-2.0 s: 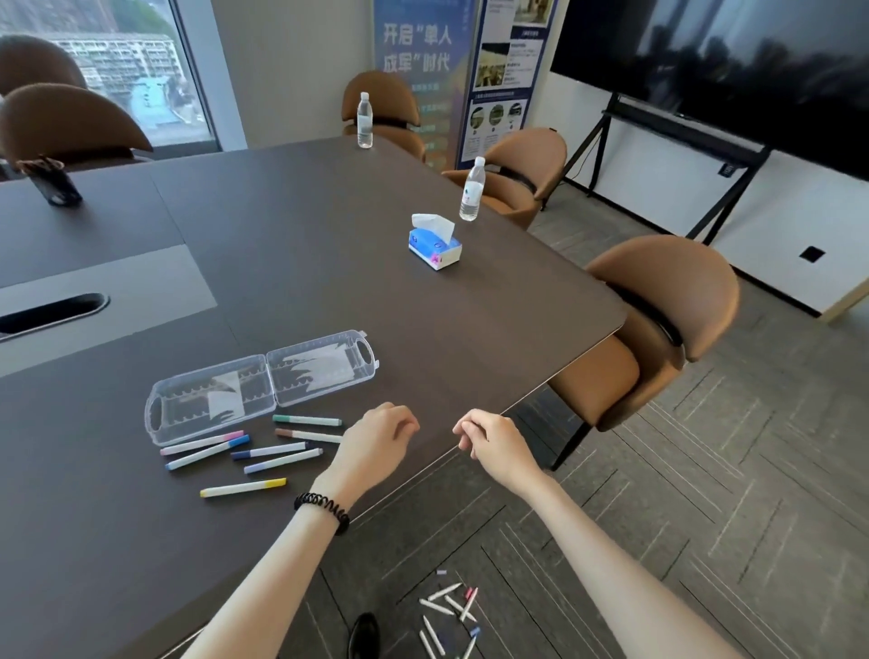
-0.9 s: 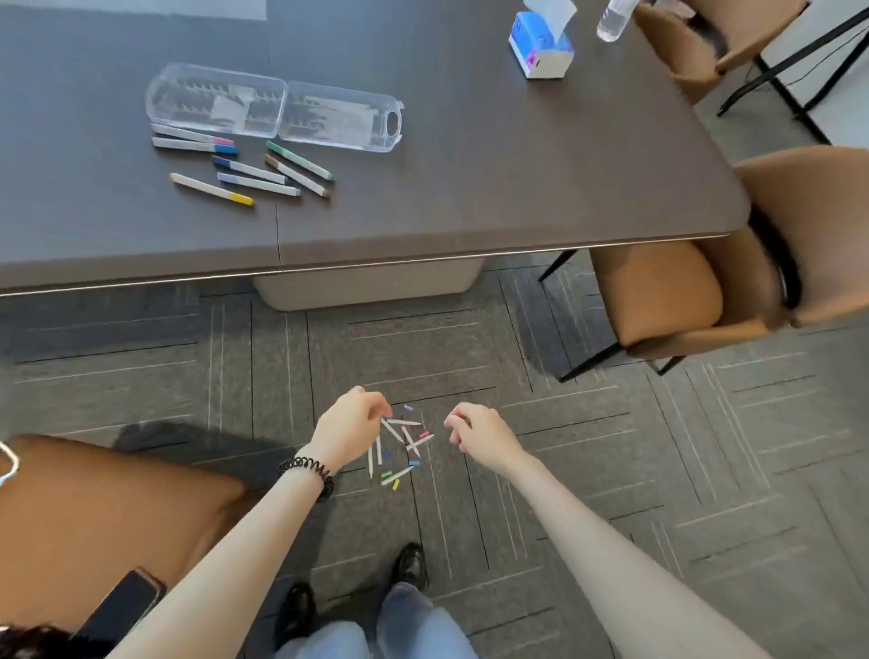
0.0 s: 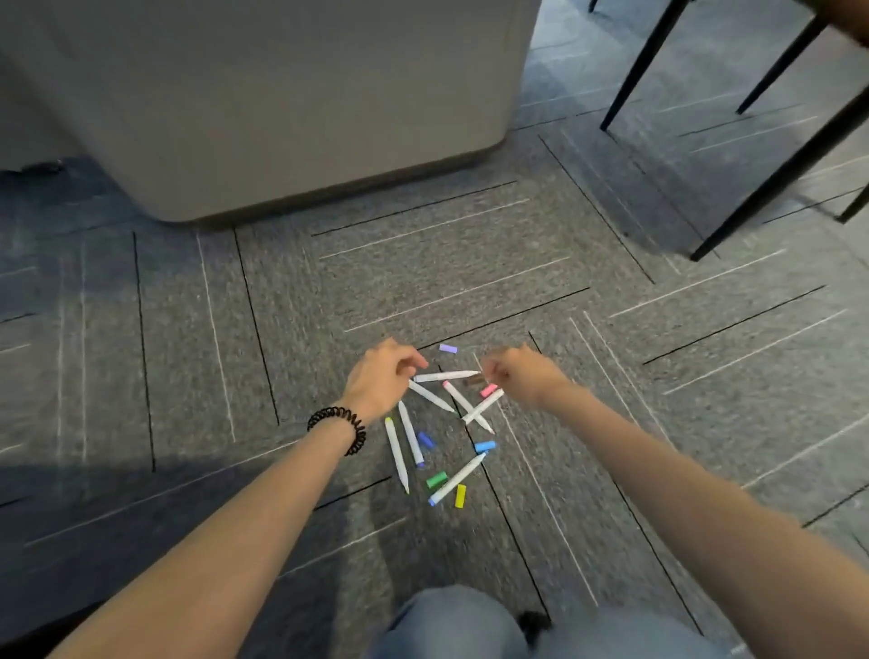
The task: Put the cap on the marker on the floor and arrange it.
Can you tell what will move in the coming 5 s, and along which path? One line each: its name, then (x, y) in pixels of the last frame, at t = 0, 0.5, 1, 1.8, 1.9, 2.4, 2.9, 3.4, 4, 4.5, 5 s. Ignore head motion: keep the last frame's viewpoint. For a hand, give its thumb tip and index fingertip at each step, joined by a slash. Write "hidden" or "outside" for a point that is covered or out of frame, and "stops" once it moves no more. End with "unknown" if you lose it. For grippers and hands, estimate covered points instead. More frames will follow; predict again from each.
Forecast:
white marker with pink end: (467, 406) (470, 413) (460, 397) (436, 398) (435, 399) (425, 410) (409, 424) (441, 417) (410, 484) stops
pink marker cap: (489, 390) (488, 390) (497, 387) (479, 386) (477, 386) (462, 388) (449, 395) (498, 394) (494, 403) (489, 410) (489, 410)
white marker with green end: (430, 395) (430, 395) (430, 395) (430, 395) (430, 395) (430, 395) (430, 395) (430, 395) (416, 401) (401, 416) (402, 417)
green marker cap: (436, 480) (436, 480) (436, 480) (436, 480) (436, 480) (436, 480) (436, 480) (436, 480) (436, 480) (433, 480) (453, 430)
left hand: (408, 365)/(424, 367) (458, 399)/(467, 388) (452, 389)/(454, 381) (431, 384)/(431, 380) (430, 384)/(431, 379) (432, 392)/(421, 394) (423, 400)/(409, 399) (428, 408)/(435, 391) (414, 400)/(413, 395) (396, 416)/(394, 411) (398, 419)/(396, 411)
right hand: (505, 375)/(493, 383) (488, 386)/(484, 381) (494, 387)/(494, 383) (475, 388)/(473, 382) (472, 388)/(470, 383) (466, 394)/(461, 385) (452, 393)/(450, 389) (495, 395)/(497, 389) (457, 434)/(458, 429) (431, 487)/(432, 472) (453, 440)/(457, 433)

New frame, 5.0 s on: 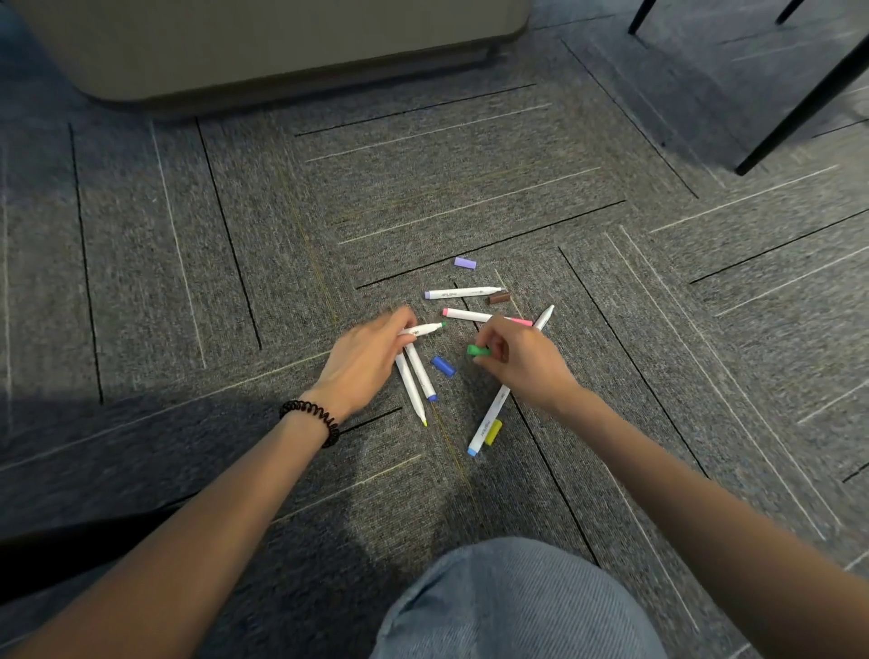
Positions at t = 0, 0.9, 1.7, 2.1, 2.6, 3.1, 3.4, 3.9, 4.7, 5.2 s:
white marker with green end: (415, 330) (435, 335) (437, 323) (448, 329) (462, 338) (464, 351) stops
green marker cap: (477, 351) (480, 333) (466, 322) (467, 327) (501, 351) (497, 362) stops
white marker with yellow end: (410, 386) (410, 386) (410, 386) (410, 386) (411, 388) (419, 391) (428, 379) (436, 334) (450, 340) (451, 342)
yellow marker cap: (493, 432) (493, 432) (493, 432) (493, 432) (493, 432) (493, 432) (491, 432) (500, 350) (499, 335) (502, 337)
left hand: (411, 332)/(407, 327) (432, 336)/(434, 332) (444, 319)/(448, 320) (451, 325)/(451, 338) (386, 378)/(418, 374) (418, 391)/(426, 380) (427, 382)/(433, 369) (429, 342)/(435, 334) (446, 346)/(454, 339) (443, 348)/(452, 339)
right hand: (477, 360)/(483, 351) (477, 343)/(483, 332) (463, 323)/(465, 322) (469, 324)/(476, 330) (496, 344)/(501, 337) (507, 421)/(495, 417) (487, 441)/(485, 425) (496, 360)/(502, 348) (494, 346)/(496, 332) (497, 348)/(499, 333)

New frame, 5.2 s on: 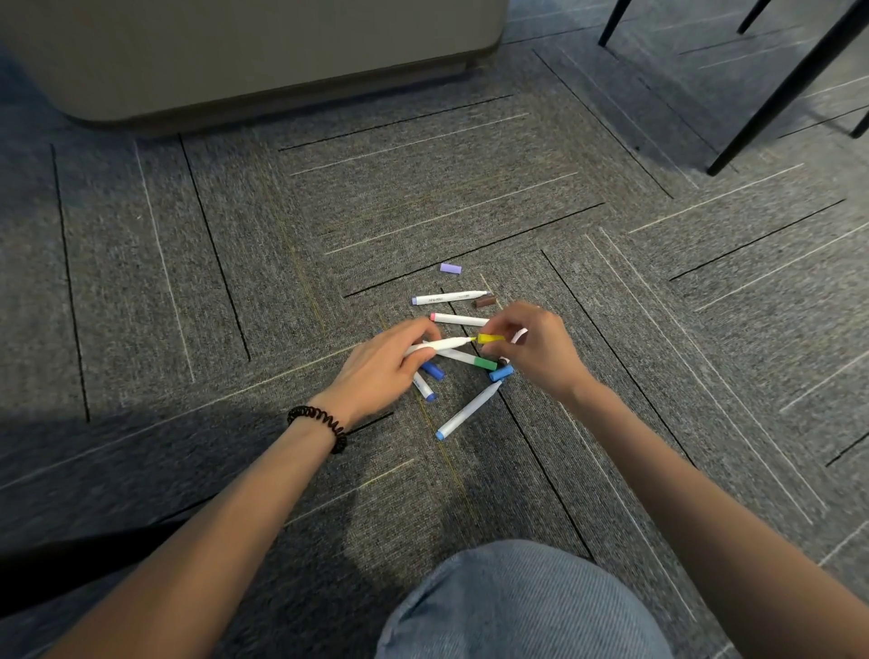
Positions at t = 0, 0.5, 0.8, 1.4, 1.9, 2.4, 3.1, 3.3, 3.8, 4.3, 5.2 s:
white marker with yellow end: (439, 345) (438, 346) (437, 347) (443, 346) (465, 324) (472, 330) (448, 330) stops
yellow marker cap: (489, 338) (495, 327) (486, 339) (480, 344) (504, 329) (511, 337) (497, 336) stops
white marker with purple end: (449, 296) (449, 296) (449, 296) (449, 296) (449, 296) (454, 297) (394, 267) (384, 262) (395, 264) (410, 273) (411, 283)
purple marker cap: (451, 268) (451, 268) (451, 268) (451, 268) (451, 268) (451, 268) (450, 266) (448, 266) (455, 271) (457, 271) (438, 284)
left hand: (431, 351)/(440, 342) (431, 353)/(439, 347) (432, 353)/(440, 348) (446, 349)/(450, 348) (440, 293)/(443, 291) (439, 297)/(439, 287) (369, 289)/(380, 267) (358, 287)/(369, 262) (362, 291)/(381, 270) (381, 293)/(398, 272) (408, 289)/(418, 277)
right hand: (484, 349)/(485, 334) (490, 337)/(497, 330) (491, 347)/(491, 336) (476, 354)/(475, 348) (494, 333)/(497, 331) (503, 341)/(507, 333) (465, 277)/(461, 266) (449, 275)/(446, 264) (452, 275)/(455, 269) (453, 275)/(453, 267) (436, 291)/(439, 276)

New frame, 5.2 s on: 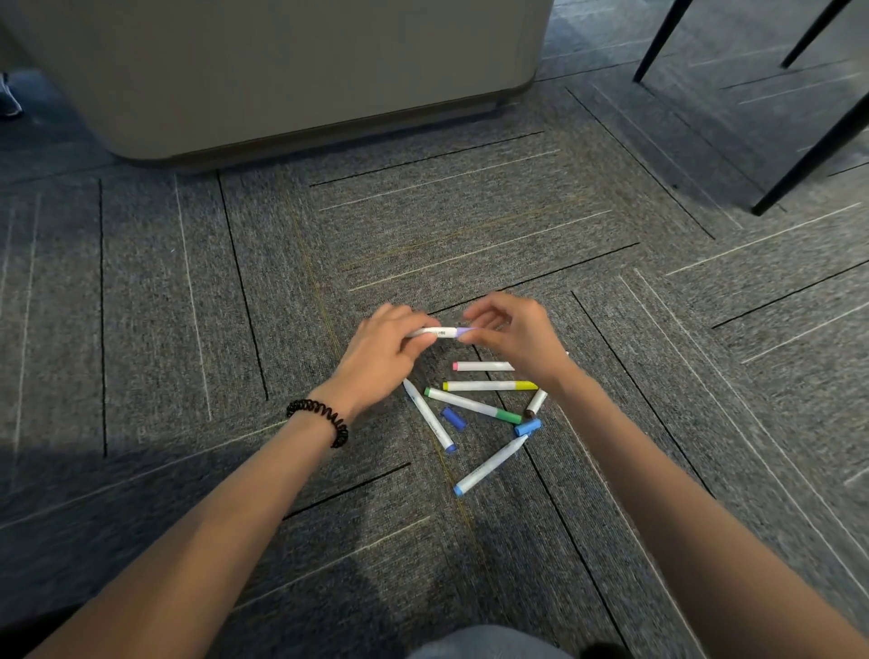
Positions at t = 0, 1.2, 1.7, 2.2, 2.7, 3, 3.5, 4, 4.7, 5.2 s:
white marker with purple end: (434, 333) (461, 339) (458, 351) stops
purple marker cap: (463, 332) (497, 349) (495, 355) stops
white marker with dark blue end: (429, 416) (429, 416) (434, 423) (411, 413) (420, 367) (432, 371) (432, 371) (431, 371) (436, 367) (508, 345)
dark blue marker cap: (454, 419) (454, 419) (454, 419) (448, 416) (478, 376) (483, 369) (486, 363) (473, 368) (476, 369) (547, 362)
left hand: (431, 335)/(442, 322) (426, 375)/(401, 391) (421, 393)/(406, 412) (425, 399)/(404, 409) (424, 374)/(429, 370) (426, 377)/(432, 370) (424, 376)/(429, 371) (429, 375)/(435, 371) (441, 371)/(444, 367) (467, 399)/(465, 361)
right hand: (460, 339)/(463, 322) (501, 351)/(499, 346) (498, 371)/(502, 364) (448, 423)/(460, 410) (476, 384)/(481, 375) (482, 378)/(486, 370) (486, 371)/(487, 359) (476, 379)/(475, 364) (480, 374)/(479, 364) (545, 363)/(553, 360)

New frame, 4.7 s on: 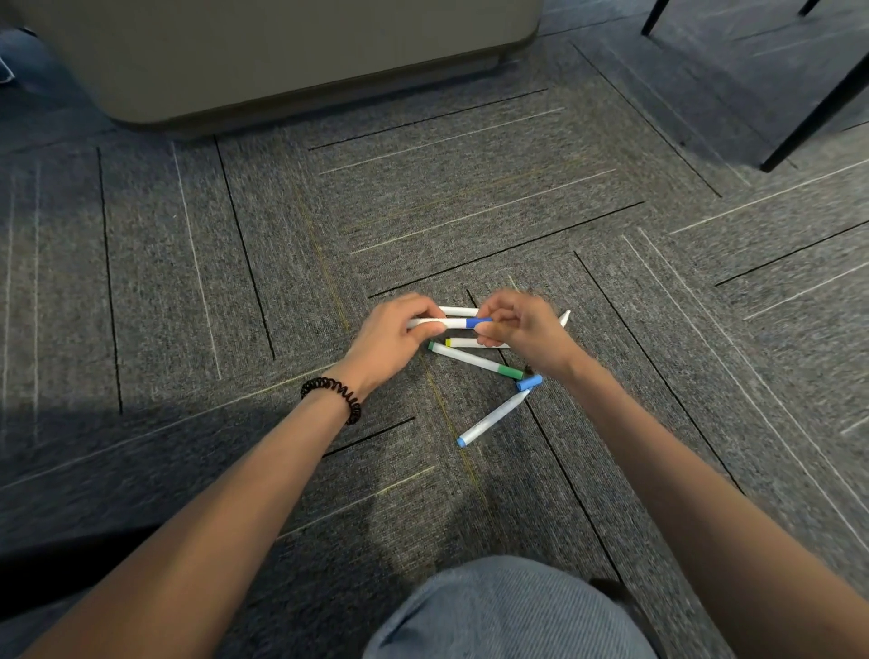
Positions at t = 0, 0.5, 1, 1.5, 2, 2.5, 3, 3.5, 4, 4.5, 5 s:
white marker with dark blue end: (439, 323) (514, 302) (531, 303) stops
dark blue marker cap: (478, 323) (550, 317) (558, 318) stops
white marker with light blue end: (492, 419) (492, 419) (504, 409) (480, 396) (480, 376) (478, 372) (470, 370) (471, 369) (466, 356) (470, 339) (468, 348)
light blue marker cap: (530, 382) (530, 382) (530, 382) (525, 382) (519, 371) (516, 369) (511, 366) (506, 366) (493, 356) (486, 339) (487, 351)
left hand: (443, 326)/(446, 323) (469, 355)/(467, 318) (517, 430)/(489, 407) (477, 398)/(477, 384) (474, 379)/(475, 368) (472, 376)/(471, 366) (466, 372)/(465, 363) (468, 374)/(469, 362) (457, 357)/(454, 359) (449, 340)/(447, 356) (459, 351)/(455, 357)
right hand: (482, 330)/(481, 320) (546, 320)/(554, 317) (531, 370)/(533, 364) (525, 386)/(526, 373) (518, 378)/(519, 368) (518, 377)/(514, 367) (510, 375)/(510, 366) (505, 374)/(503, 368) (496, 364)/(491, 354) (491, 343)/(485, 340) (488, 359)/(486, 355)

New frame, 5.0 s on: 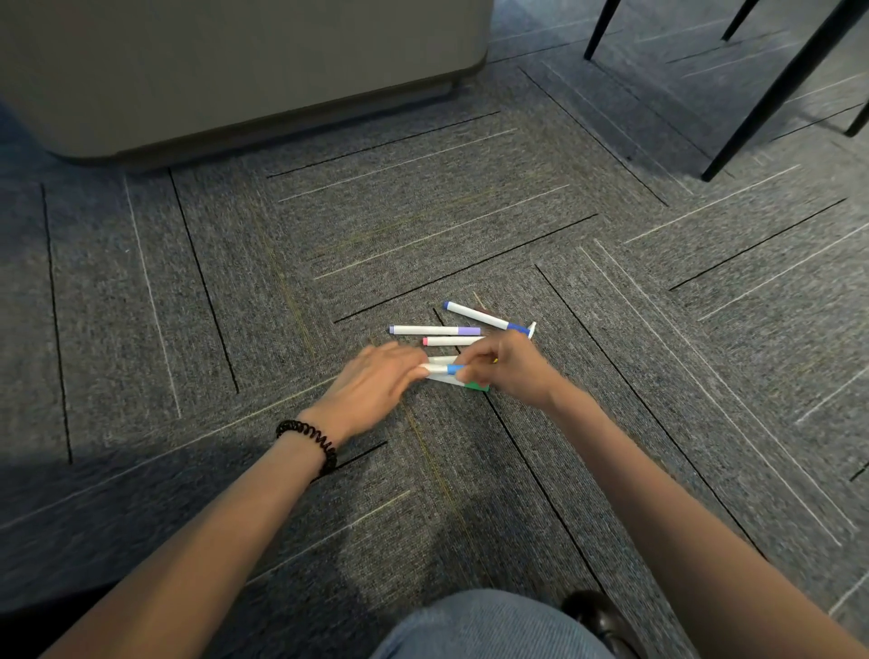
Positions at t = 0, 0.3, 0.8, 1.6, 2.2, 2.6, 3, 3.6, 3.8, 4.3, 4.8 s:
white marker with light blue end: (433, 368) (435, 387) (441, 383) (441, 383) (441, 383) (441, 383) (441, 383) (441, 383) (441, 383) (441, 383) (425, 398)
light blue marker cap: (455, 370) (464, 399) stops
white marker with brown end: (531, 330) (510, 367) (539, 339) (550, 320) (528, 321) (508, 334) (507, 335) (499, 341) (488, 347) (478, 348) (505, 338)
brown marker cap: hidden hidden hidden (484, 312) (459, 319) (456, 321) (456, 324) (461, 341) (457, 347) (447, 347) (471, 328)
left hand: (427, 371)/(424, 377) (435, 392)/(437, 377) (476, 336)/(485, 302) (488, 313)/(487, 307) (461, 327)/(463, 316) (455, 329)/(457, 317) (457, 332)/(459, 321) (459, 344)/(463, 335) (455, 350)/(445, 355) (444, 355)/(439, 342) (408, 412)/(419, 383)
right hand: (456, 377)/(454, 373) (516, 339)/(529, 336) (525, 354)/(546, 336) (547, 337)/(546, 329) (524, 334)/(522, 329) (497, 344)/(498, 339) (497, 343)/(496, 337) (483, 349)/(482, 343) (480, 354)/(476, 350) (475, 358)/(474, 357) (497, 339)/(497, 334)

